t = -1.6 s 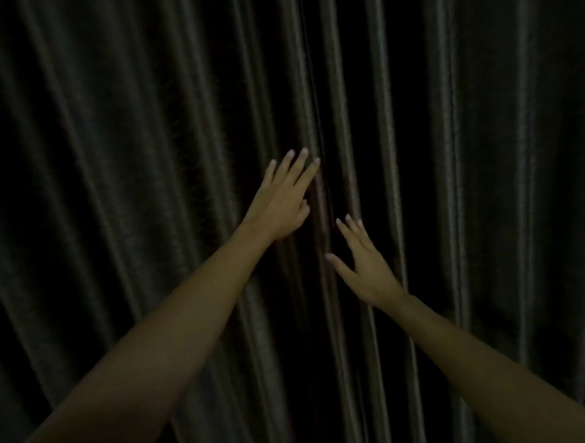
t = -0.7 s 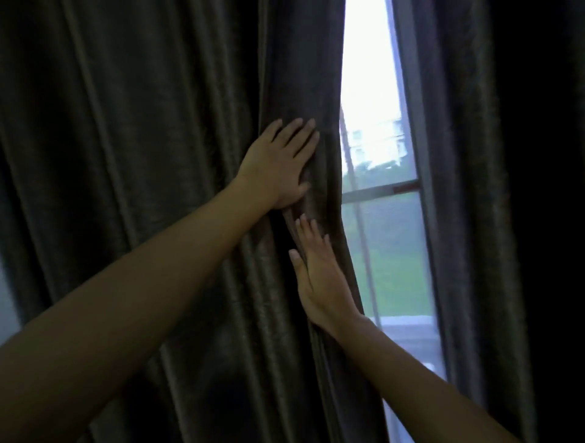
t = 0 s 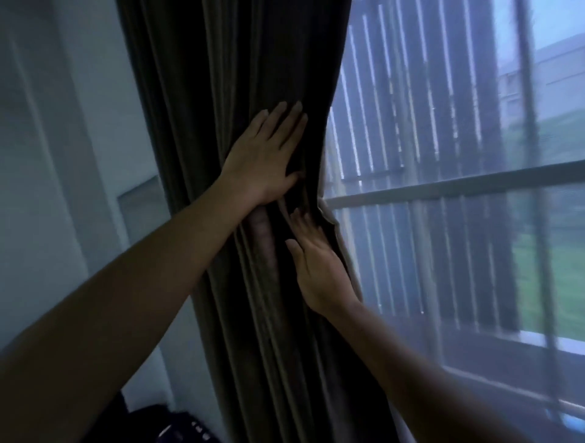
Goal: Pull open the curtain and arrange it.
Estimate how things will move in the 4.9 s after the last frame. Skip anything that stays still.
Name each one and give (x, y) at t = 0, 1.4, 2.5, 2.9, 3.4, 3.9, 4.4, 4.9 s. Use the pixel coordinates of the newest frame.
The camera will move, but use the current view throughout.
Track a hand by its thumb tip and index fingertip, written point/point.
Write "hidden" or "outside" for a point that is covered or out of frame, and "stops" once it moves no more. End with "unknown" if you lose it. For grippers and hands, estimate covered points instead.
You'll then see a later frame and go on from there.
brown curtain panel: (265, 219) (217, 247) hidden hidden hidden hidden hidden hidden
left hand: (302, 170)/(306, 113) (226, 191)/(217, 154) unknown
right hand: (289, 240)/(291, 212) (216, 286)/(223, 258) unknown

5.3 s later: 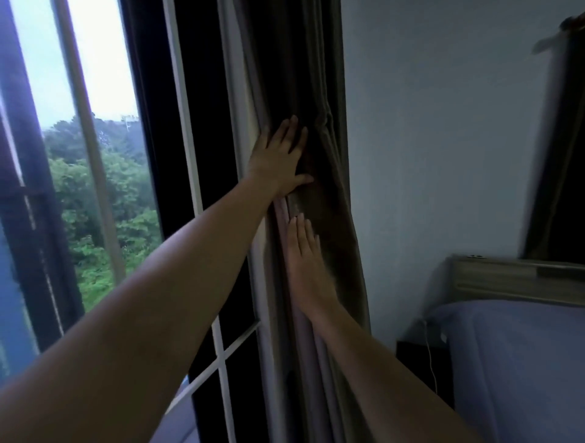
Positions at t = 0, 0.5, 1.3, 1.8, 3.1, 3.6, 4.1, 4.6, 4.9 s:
brown curtain panel: (315, 206) (293, 228) (214, 288) (261, 286) (265, 349) (277, 387) (285, 350) (272, 327) (271, 321)
left hand: (312, 177)/(303, 125) (255, 158)/(265, 105) (183, 192)/(155, 108) (231, 232)/(213, 156) (193, 365)/(222, 292) (230, 378)/(232, 303) (255, 327)/(234, 271) (204, 351)/(208, 282) (208, 334)/(224, 276)
right hand: (305, 262)/(298, 217) (263, 301)/(264, 250) (310, 421)/(314, 339) (372, 290)/(356, 246) outside/(263, 402) outside outside (282, 279)/(314, 231) (278, 320)/(292, 273)

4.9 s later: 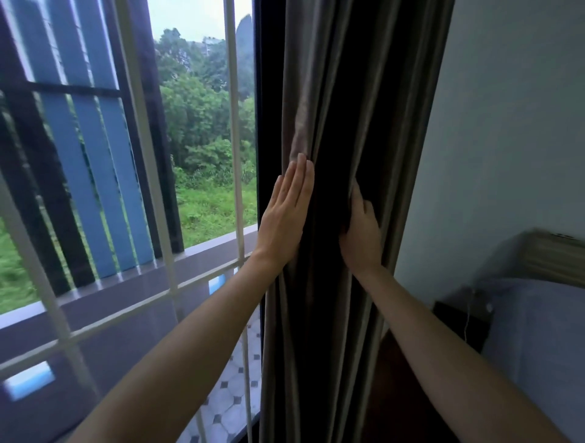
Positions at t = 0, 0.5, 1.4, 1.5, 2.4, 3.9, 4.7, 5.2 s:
brown curtain panel: (334, 210) (341, 226) (346, 253) (348, 246) (349, 246) (357, 227) (355, 243) (355, 253)
left hand: (286, 206)/(305, 163) (300, 218)/(321, 175) (314, 224)/(313, 176) (305, 227)/(312, 176) (315, 225)/(323, 175) (329, 225)/(335, 180) (328, 226)/(334, 181) (359, 222)/(334, 182)
right hand: (338, 214)/(359, 177) (328, 327)/(325, 278) (315, 349)/(305, 308) (324, 328)/(320, 294) (343, 300)/(344, 259) (375, 223)/(401, 189) (335, 331)/(338, 286) (325, 343)/(325, 297)

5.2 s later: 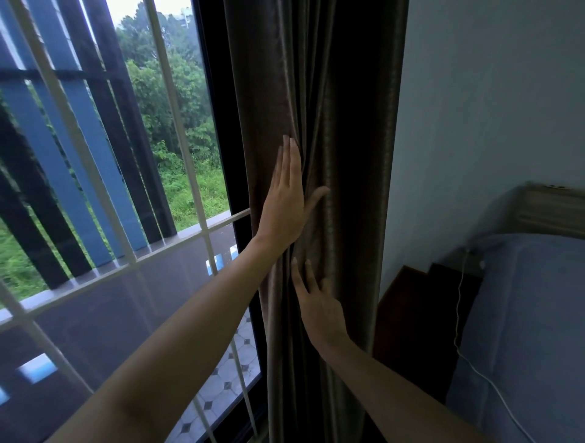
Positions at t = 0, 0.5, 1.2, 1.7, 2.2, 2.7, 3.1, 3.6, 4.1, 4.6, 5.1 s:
brown curtain panel: (320, 215) (319, 213) (317, 186) (302, 189) (302, 202) (303, 203) (310, 205) (309, 207) (334, 214) (328, 205) (300, 211)
left hand: (318, 183)/(289, 143) (290, 193)/(288, 147) (289, 194)/(292, 143) (289, 199)/(292, 144) (324, 184)/(300, 145) (305, 195)/(303, 148) (307, 236)/(295, 205) (302, 258)/(288, 243) (331, 262)/(327, 254) (326, 253)/(324, 247) (321, 256)/(301, 252)
right hand: (300, 305)/(297, 261) (308, 320)/(294, 305) (350, 187)/(375, 154) (315, 265)/(321, 226) (310, 283)/(303, 248) (283, 269)/(296, 262) (324, 264)/(325, 258) (316, 292)/(312, 294) (319, 295)/(335, 279) (323, 269)/(325, 269) (312, 271)/(308, 269)

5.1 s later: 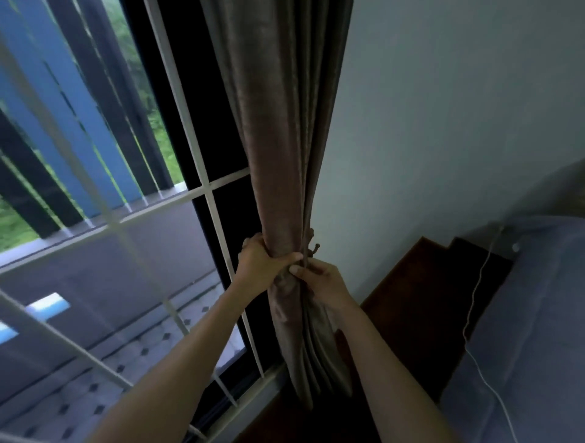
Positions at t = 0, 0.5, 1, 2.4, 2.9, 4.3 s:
brown curtain panel: (285, 187) (273, 204) (283, 199) (300, 198) (280, 207) (313, 194)
brown fabric curtain tieback: hidden (312, 279) (319, 282) (287, 326) (286, 299) (315, 282)
left hand: (305, 255)/(282, 242) (300, 238)/(272, 229) (302, 240)/(280, 235) (319, 262)/(305, 244) (303, 299)/(275, 285) (337, 289)/(321, 260)
right hand: (294, 268)/(290, 265) (303, 276)/(315, 264) (314, 287)/(315, 294) (296, 281)/(300, 281) (300, 280)/(307, 287) (334, 283)/(321, 265)

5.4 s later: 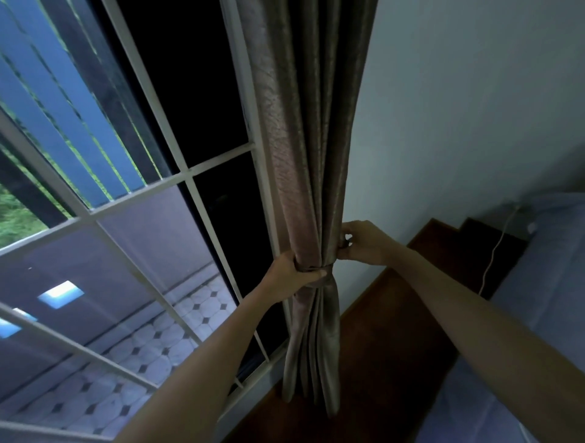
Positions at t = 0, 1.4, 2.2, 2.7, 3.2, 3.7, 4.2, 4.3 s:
brown curtain panel: (311, 183) (290, 202) stops
brown fabric curtain tieback: (315, 272) (308, 280) (287, 272) (274, 268) (274, 268) (274, 268) (274, 268) hidden
brown fabric curtain tieback: hidden (364, 272) (305, 303) (280, 301) (255, 293) (249, 301) (224, 303) (221, 301)
left hand: (326, 272)/(317, 253) (292, 267)/(291, 272) (309, 287)/(303, 301) (275, 295)/(272, 299) (241, 297)/(249, 290) (234, 313)/(236, 344) (225, 299)/(229, 298) (225, 298)/(229, 295)
right hand: (332, 253)/(334, 248) (369, 272)/(349, 263) (288, 323)/(304, 290) (290, 288)/(286, 287) (262, 296)/(263, 292) (249, 291)/(254, 286) (258, 286)/(261, 276) (241, 284)/(233, 273)

